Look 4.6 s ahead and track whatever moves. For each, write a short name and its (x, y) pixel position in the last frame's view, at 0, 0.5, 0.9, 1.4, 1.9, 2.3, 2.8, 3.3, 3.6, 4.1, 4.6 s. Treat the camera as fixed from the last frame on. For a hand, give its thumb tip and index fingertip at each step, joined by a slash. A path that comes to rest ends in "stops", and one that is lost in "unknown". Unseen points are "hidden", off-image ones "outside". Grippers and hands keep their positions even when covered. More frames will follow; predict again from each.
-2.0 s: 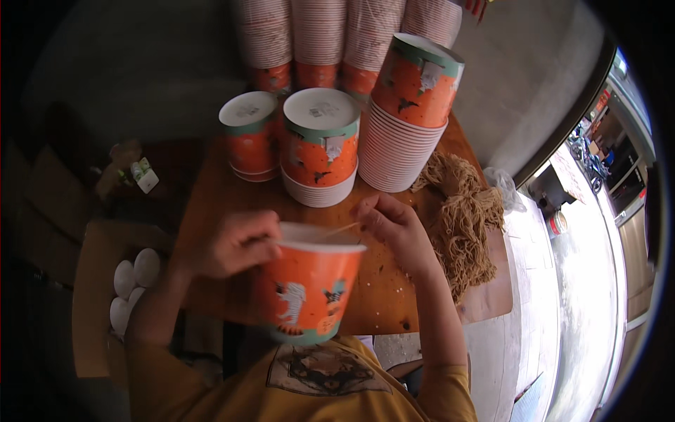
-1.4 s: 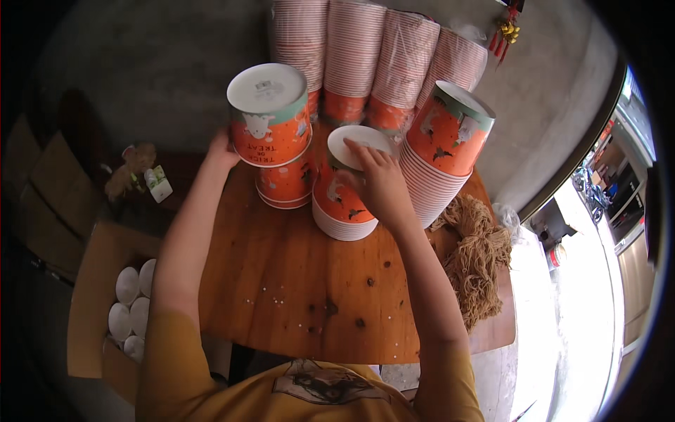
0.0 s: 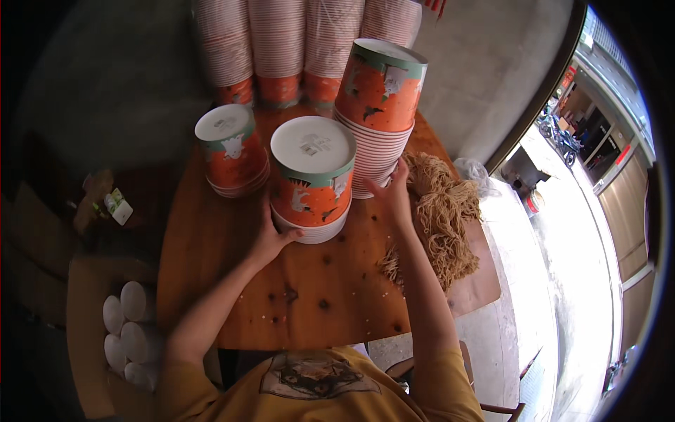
orange paper bucket: (312, 173) (336, 150) (338, 145) (346, 124) (383, 82) (352, 230) (327, 237) stops
short stack of orange paper buckets: (311, 206) (333, 183) (337, 183) (342, 184) (349, 156) stops
tall stack of orange paper buckets: (377, 116) (373, 96) stops
left hand: (305, 232)/(269, 184) (330, 205)/(297, 159) (343, 204)/(303, 155) (339, 204)/(312, 160) (345, 146)/(348, 136) (321, 221)/(327, 215) (344, 293)/(347, 280) (401, 370)/(420, 358) outside (397, 366)/(416, 359) (380, 301)/(388, 285)
right hand: (371, 176)/(399, 156) (363, 138)/(374, 122) (347, 143)/(349, 135) (365, 104)/(367, 97) (470, 95)/(470, 90) (425, 234)/(425, 230) (406, 250)/(411, 251) (424, 245)/(426, 243) (395, 237)/(397, 235) (401, 255)/(404, 251) (404, 255)/(405, 256)

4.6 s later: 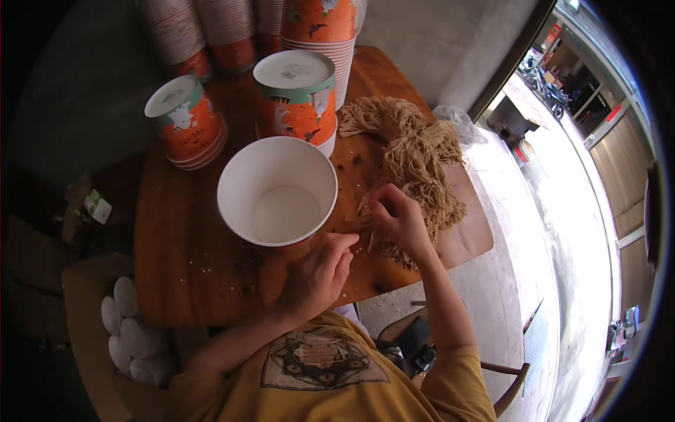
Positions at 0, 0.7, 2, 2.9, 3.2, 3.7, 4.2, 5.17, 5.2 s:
strand of tan twine: hidden (382, 231) (376, 219) (313, 288) (341, 261) (314, 278) (365, 255) (381, 274) (381, 273)
left hand: (349, 258)/(354, 238) (372, 246)/(370, 239) (337, 289)/(336, 286) (230, 310)/(233, 302) (329, 277)/(326, 259) (296, 284)/(289, 280) (297, 281)/(283, 278) (274, 245)/(282, 227) (278, 247)/(285, 231)
right hand: (375, 204)/(376, 206) (395, 232)/(396, 227) (354, 277)/(354, 264) (415, 200)/(417, 190) (324, 290)/(319, 258) (331, 277)/(329, 278) (309, 287)/(312, 276) (314, 255)/(318, 257) (315, 251)/(319, 252)

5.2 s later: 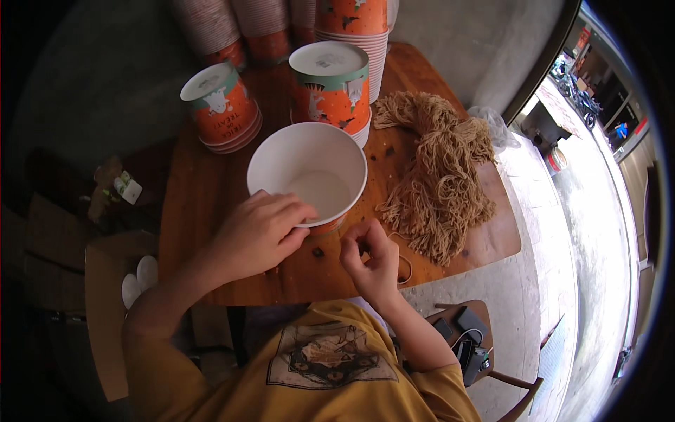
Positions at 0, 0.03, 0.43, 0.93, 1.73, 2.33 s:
strand of tan twine: (407, 264) (406, 263) (403, 258) (403, 256) (403, 257) (346, 185)
left hand: (302, 226)/(310, 208) (305, 228)/(313, 212) (328, 228)/(336, 205) (330, 222)/(336, 207) (333, 201)/(330, 201) (335, 198)/(343, 174)
right hand: (341, 240)/(345, 242) (342, 236)/(346, 238) (340, 218)/(347, 217) (340, 212)/(348, 211) (342, 212)/(348, 209) (345, 192)/(344, 195)

